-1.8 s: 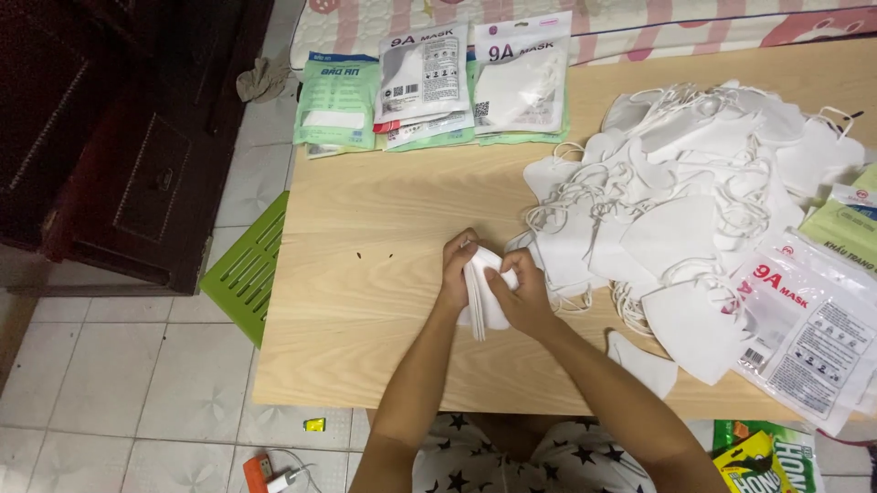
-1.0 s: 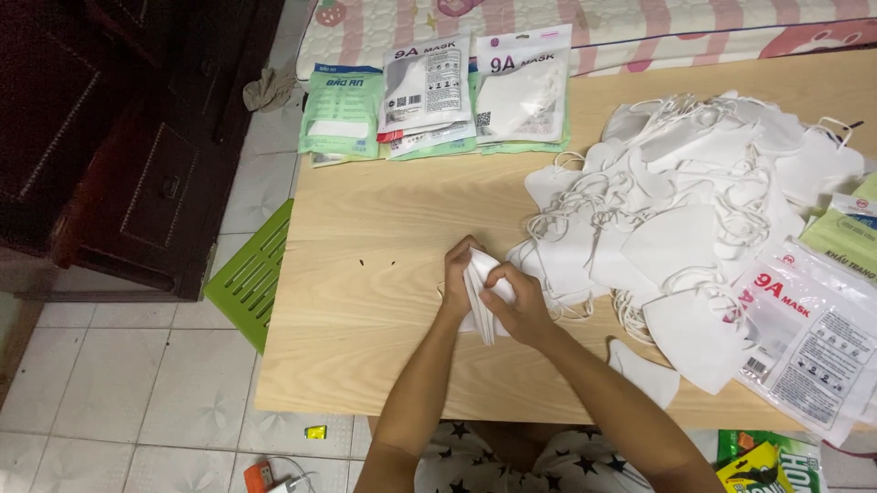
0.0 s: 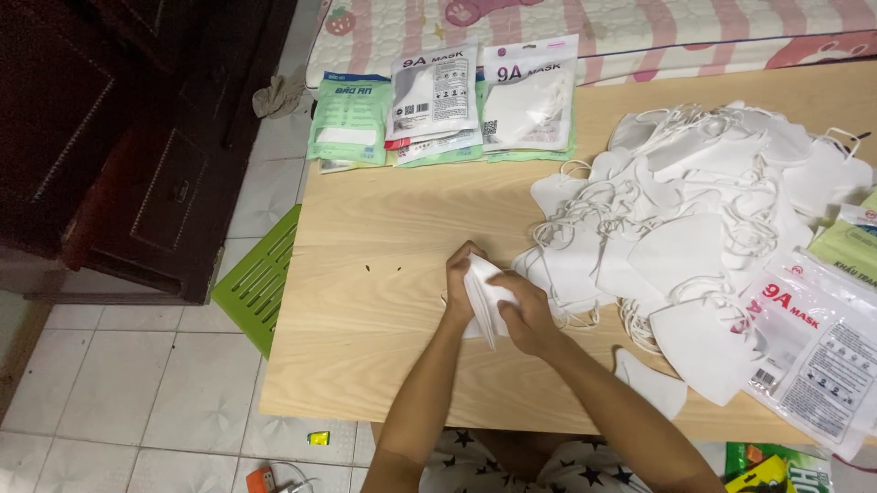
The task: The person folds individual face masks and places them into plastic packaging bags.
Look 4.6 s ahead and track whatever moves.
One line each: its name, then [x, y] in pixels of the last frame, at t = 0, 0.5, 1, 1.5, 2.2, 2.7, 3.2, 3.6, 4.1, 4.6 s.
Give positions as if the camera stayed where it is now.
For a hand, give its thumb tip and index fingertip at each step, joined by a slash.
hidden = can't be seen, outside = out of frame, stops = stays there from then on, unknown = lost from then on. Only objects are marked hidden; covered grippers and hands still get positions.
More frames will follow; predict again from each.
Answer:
stack of folded white face masks: [486, 297] [487, 295] [488, 295] [488, 296] [477, 282] [479, 285] [496, 299] [505, 357] [502, 377] [467, 416]
left hand: [468, 260]/[484, 265] [469, 263]/[484, 266] [469, 260]/[480, 262] [469, 261]/[482, 263] [466, 251]/[471, 253] [462, 240]/[477, 250] [491, 302]/[487, 266] [482, 377]/[464, 362] [499, 386]/[504, 366] [438, 411]/[439, 393]
right hand: [505, 296]/[490, 284] [490, 296]/[493, 306] [506, 296]/[498, 288] [485, 302]/[487, 309] [484, 299]/[482, 286] [498, 282]/[483, 292] [508, 286]/[528, 242] [513, 383]/[513, 370] [512, 389]/[531, 365] [685, 371]/[676, 338]

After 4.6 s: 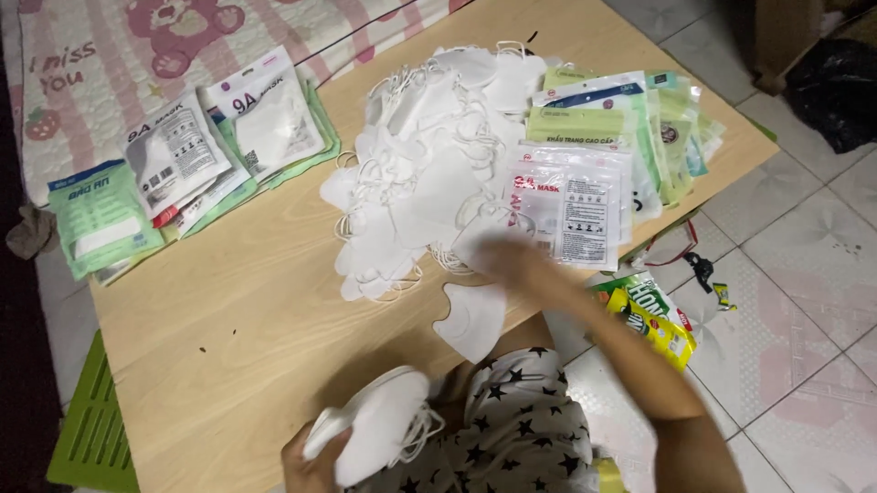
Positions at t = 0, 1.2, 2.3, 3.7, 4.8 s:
stack of folded white face masks: [375, 423] outside [408, 445] [431, 350] [385, 336]
clear 9A mask bag with red lettering: [569, 205] [353, 301] [358, 311] [358, 311] [376, 354]
left hand: [346, 437]/[340, 422] outside [399, 440]/[390, 421] [391, 356]/[382, 345] [384, 409]/[364, 404]
right hand: [489, 277]/[472, 257] [408, 296]/[411, 251] [442, 445]/[406, 393] [439, 355]/[448, 346] [416, 381]/[409, 363]

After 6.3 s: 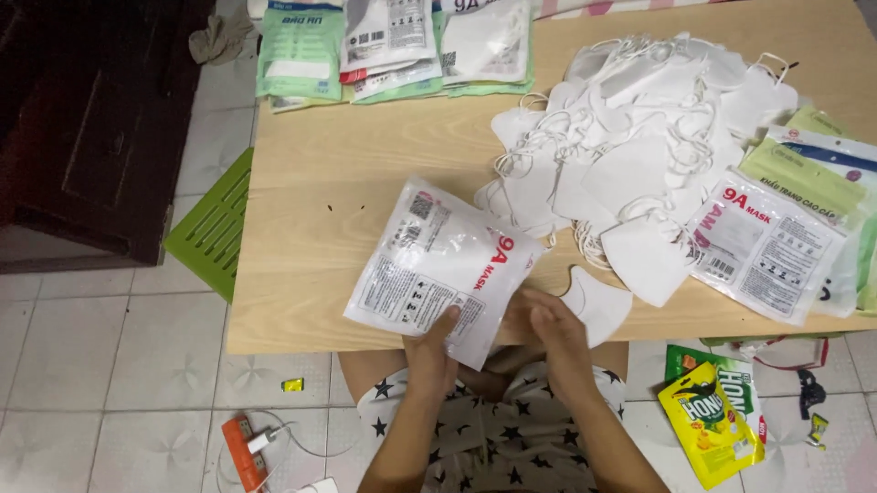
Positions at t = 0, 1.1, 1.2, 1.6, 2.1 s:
stack of folded white face masks: [449, 267] [467, 313] stops
clear 9A mask bag with red lettering: [443, 271] [465, 318] stops
left hand: [456, 316]/[439, 288] [483, 372]/[469, 339] [487, 376]/[475, 344] stops
right hand: [530, 311]/[520, 302] [522, 289]/[514, 295] [522, 291]/[515, 298] [506, 320]/[507, 329] [497, 358]/[490, 340]

